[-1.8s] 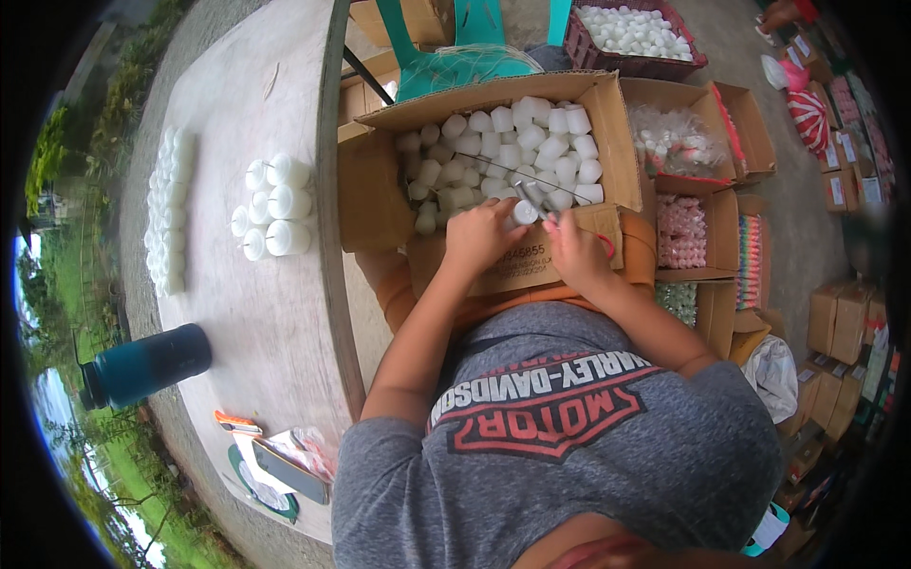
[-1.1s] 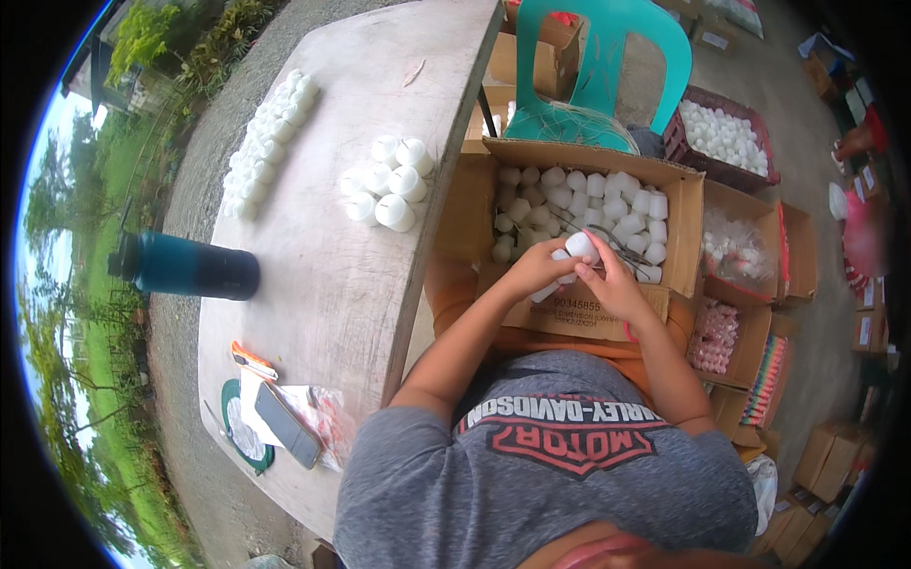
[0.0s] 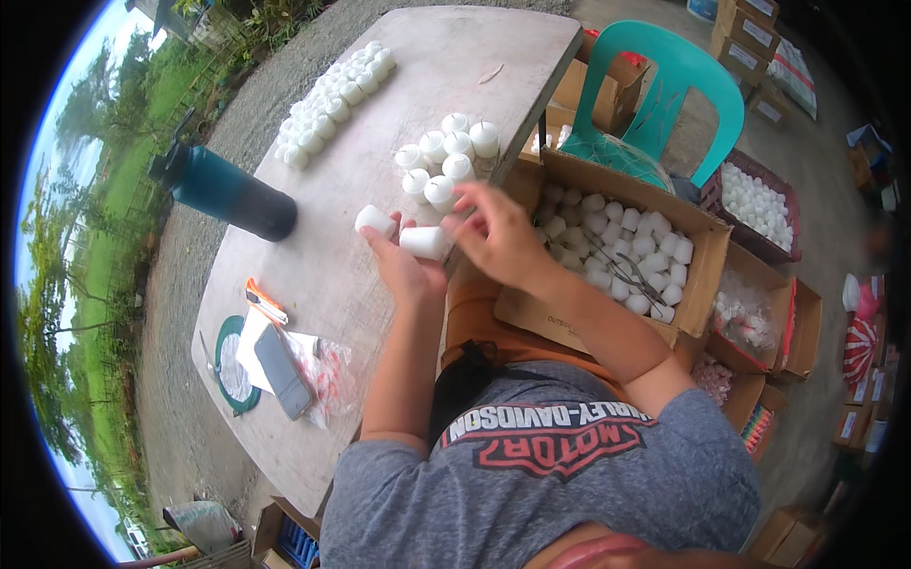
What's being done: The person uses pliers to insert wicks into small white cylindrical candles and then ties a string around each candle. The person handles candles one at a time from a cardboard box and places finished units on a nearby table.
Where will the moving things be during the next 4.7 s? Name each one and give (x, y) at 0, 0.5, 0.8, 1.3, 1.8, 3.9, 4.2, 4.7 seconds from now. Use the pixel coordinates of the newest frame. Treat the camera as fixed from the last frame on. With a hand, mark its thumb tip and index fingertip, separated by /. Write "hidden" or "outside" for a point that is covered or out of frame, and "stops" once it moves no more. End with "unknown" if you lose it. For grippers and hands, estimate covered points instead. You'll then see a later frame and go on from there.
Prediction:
small white candle: (423, 242) (487, 162) (481, 158) (471, 141) hidden hidden hidden hidden
small white candle: (374, 223) (396, 216) (409, 209) (436, 177) hidden hidden hidden hidden
cluster of white candles: (443, 154) (443, 154) (443, 154) (440, 148) (422, 126) (428, 131) stops
left hand: (361, 232)/(388, 215) (415, 220)/(382, 214) (441, 227)/(383, 199) (461, 192)/(392, 142) (434, 154)/(377, 110) (578, 276)/(576, 272) (577, 280)/(576, 276) unknown
right hand: (453, 223)/(460, 187) (483, 184)/(497, 151) (464, 209)/(494, 121) (457, 191)/(460, 109) (447, 165)/(449, 95) (700, 175)/(696, 173) (677, 210)/(670, 207) (680, 195)/(681, 190)

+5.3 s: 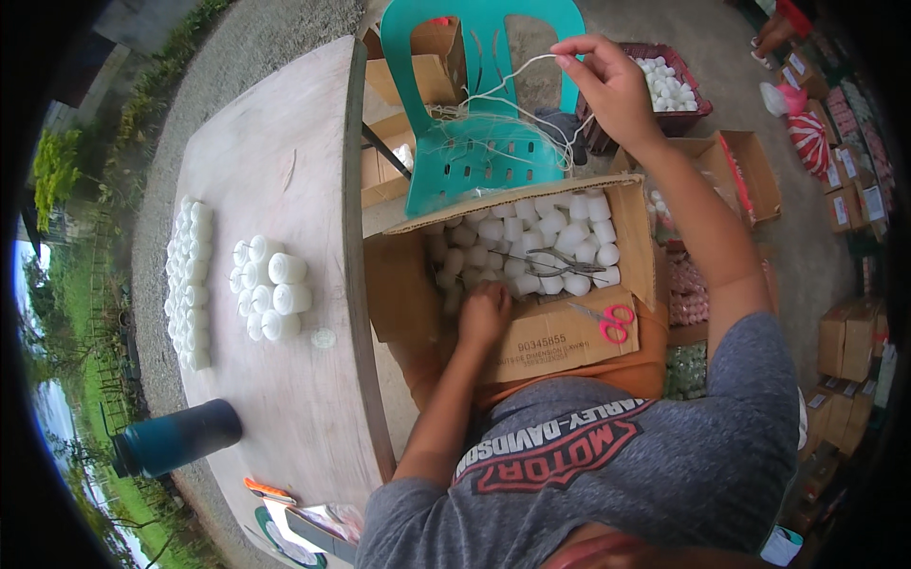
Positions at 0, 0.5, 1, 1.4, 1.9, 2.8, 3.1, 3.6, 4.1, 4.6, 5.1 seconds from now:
pink-handled scissors: (609, 320) (609, 320) (609, 320) (609, 320) (609, 320) (609, 320) (609, 320) (603, 313) (597, 306) (605, 309) (570, 336)
long white wick string: (534, 61) (486, 322) (506, 397) (517, 300) (495, 294) (626, 328) (604, 314) (580, 368) (482, 372) (489, 382) (458, 371)
left hand: (505, 293)/(502, 290) (448, 273)/(492, 260) (312, 548)/(365, 556) (539, 321)/(549, 315) (476, 403)/(487, 401) (542, 366)/(525, 366) (506, 341)/(488, 341) (579, 342)/(577, 297) (489, 289)/(501, 287) (509, 289)/(509, 290) (541, 302)/(535, 302)
right hand: (557, 69)/(550, 62) (535, 353)/(521, 353) (602, 255)/(598, 246) (562, 306)/(556, 300) (520, 180)/(511, 172) (743, 250)/(726, 243) (750, 255)/(731, 243) (600, 317)/(598, 304) (600, 303)/(597, 296) (601, 318)/(602, 293) (551, 346)/(559, 313)

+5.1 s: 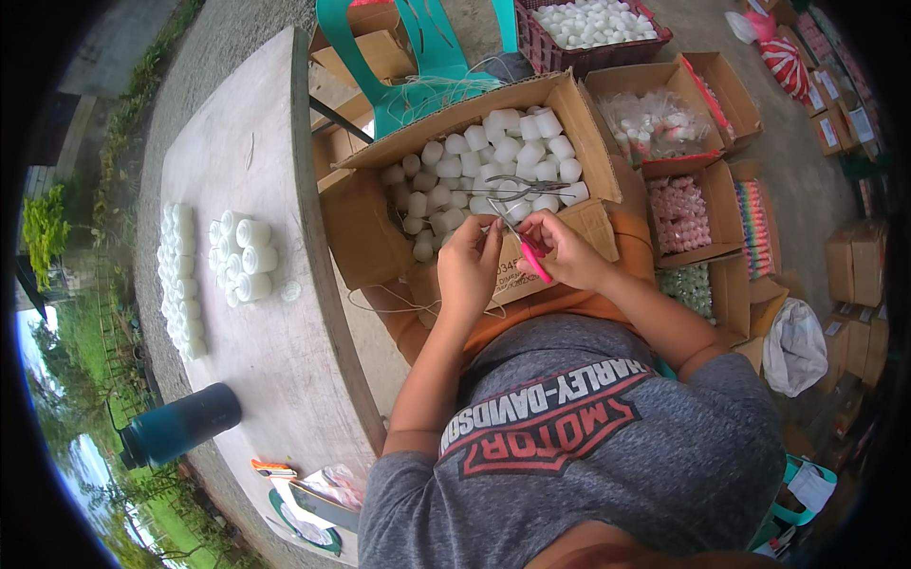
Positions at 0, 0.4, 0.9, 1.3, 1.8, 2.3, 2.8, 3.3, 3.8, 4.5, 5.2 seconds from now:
pink-handled scissors: (527, 249) (546, 254) (538, 252) (575, 244) (577, 246) stops
long white wick string: (424, 307) (427, 306) (424, 306) (423, 306) (535, 286) (540, 253) (510, 238) (518, 247) (518, 270) (498, 317) (489, 305)
small white candle: hidden hidden hidden hidden hidden (479, 210) (462, 231) (480, 239) (486, 233) (505, 275) (501, 262)
left hand: (497, 224)/(492, 226) (511, 227)/(506, 231) (505, 229)/(499, 231) (487, 215)/(491, 217) (493, 199)/(486, 188) (465, 213)/(469, 197) (427, 237)/(449, 197) (463, 253)/(452, 202) (474, 248)/(456, 212) (509, 247)/(512, 255) (504, 234)/(509, 223)
right hand: (518, 269)/(522, 235) (538, 271)/(543, 243) (531, 264)/(539, 242) (581, 258)/(577, 240) (548, 218)/(537, 221) (562, 225)/(562, 211) (530, 250)/(532, 235) (538, 254)/(537, 240) (534, 239)/(539, 228) (525, 255)/(525, 243) (531, 239)/(537, 235)

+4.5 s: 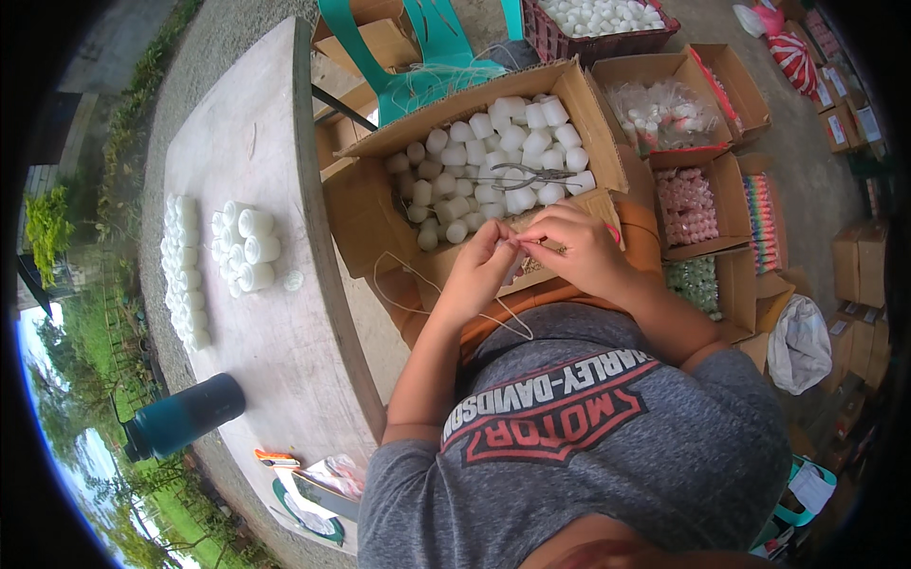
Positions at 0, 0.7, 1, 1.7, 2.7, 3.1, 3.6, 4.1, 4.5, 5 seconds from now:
long white wick string: (503, 307) (493, 295) (486, 306) (488, 307) (531, 237) (530, 235) (519, 231) (464, 265) (531, 244) (488, 218)
small white candle: (510, 265) (506, 251) (509, 269) (510, 270) (508, 252) (493, 250) (469, 243) (439, 202) (433, 211) (452, 209)
left hand: (513, 235)/(517, 244) (509, 223)/(513, 211) (524, 240)/(521, 243) (520, 234)/(527, 241) (530, 238)/(530, 237) (518, 238)/(512, 240) (488, 224)/(479, 221) (446, 198)/(436, 185) (439, 194)/(434, 191) (449, 201)/(458, 206)
right hand: (530, 245)/(530, 232) (537, 228)/(543, 224) (534, 242)/(537, 231) (541, 245)/(540, 236) (545, 236)/(551, 224) (546, 229)/(549, 218) (535, 236)/(531, 220) (468, 294)/(468, 297) (578, 271)/(582, 279) (490, 235)/(497, 203)

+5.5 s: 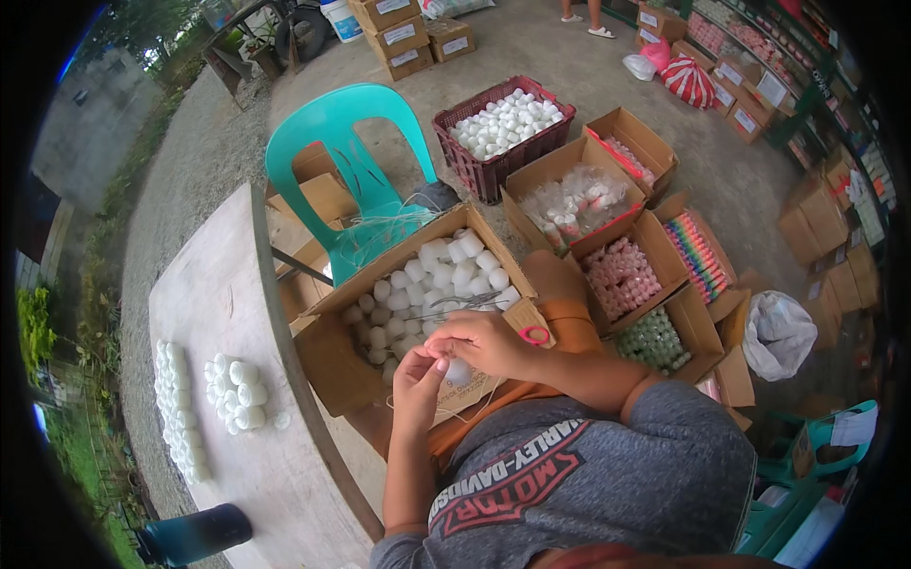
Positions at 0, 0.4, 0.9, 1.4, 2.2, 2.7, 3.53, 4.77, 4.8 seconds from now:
long white wick string: (477, 403) (452, 382) (421, 396) (413, 393) (414, 392) (433, 337) (425, 332) (437, 361) (436, 361)
small white candle: (457, 371) (440, 366) (430, 363) (418, 360) hidden hidden (428, 371) (440, 381) (440, 381)
left hand: (442, 357)/(439, 351) (426, 349)/(429, 348) (418, 346)/(429, 347) (411, 348)/(412, 345) (410, 346)/(413, 348) (425, 356)/(421, 354) (413, 353)/(425, 347) (438, 367)/(434, 365) (437, 367)/(433, 365)
right hand: (439, 349)/(434, 338) (602, 422)/(621, 393) (591, 434)/(612, 394) (590, 437)/(617, 380) (507, 399)/(489, 316) (449, 325)/(443, 333) (449, 333)/(447, 329) (452, 369)/(452, 363) (452, 370)/(452, 365)

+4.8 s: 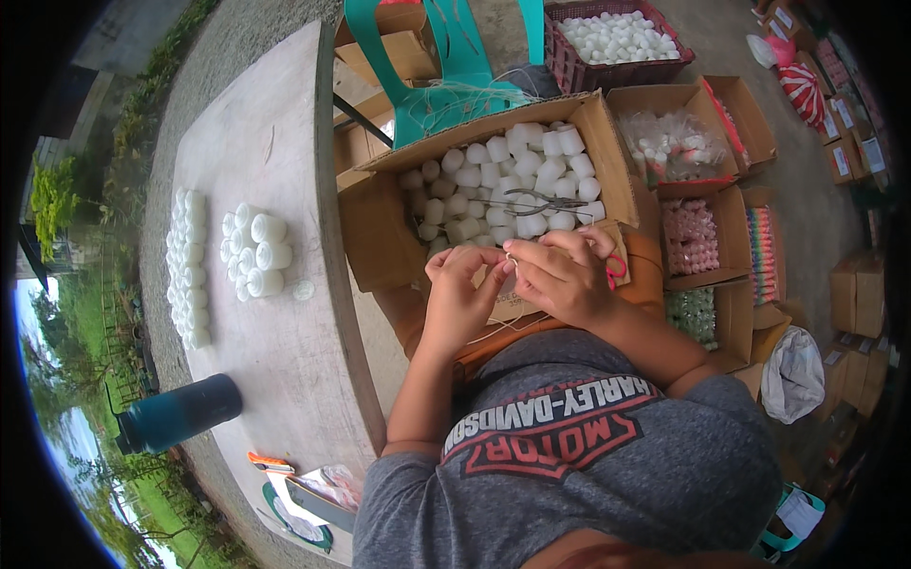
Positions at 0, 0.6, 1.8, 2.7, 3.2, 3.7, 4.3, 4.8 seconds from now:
long white wick string: (510, 259) (516, 251) (526, 251) (525, 251) (559, 234) (611, 222) (629, 239) (535, 234)
left hand: (508, 266)/(503, 262) (508, 258)/(508, 251) (519, 258)/(520, 249) (476, 237)/(479, 229) (461, 228)/(463, 223) (471, 227)/(472, 222) (482, 240)/(481, 235) (529, 246)/(523, 225)
right hand: (525, 274)/(529, 269) (527, 250)/(530, 242) (524, 239)/(540, 243) (560, 285)/(569, 277) (655, 280)/(650, 245) (756, 215)/(768, 226) (743, 239)/(755, 185) (536, 230)/(539, 224)

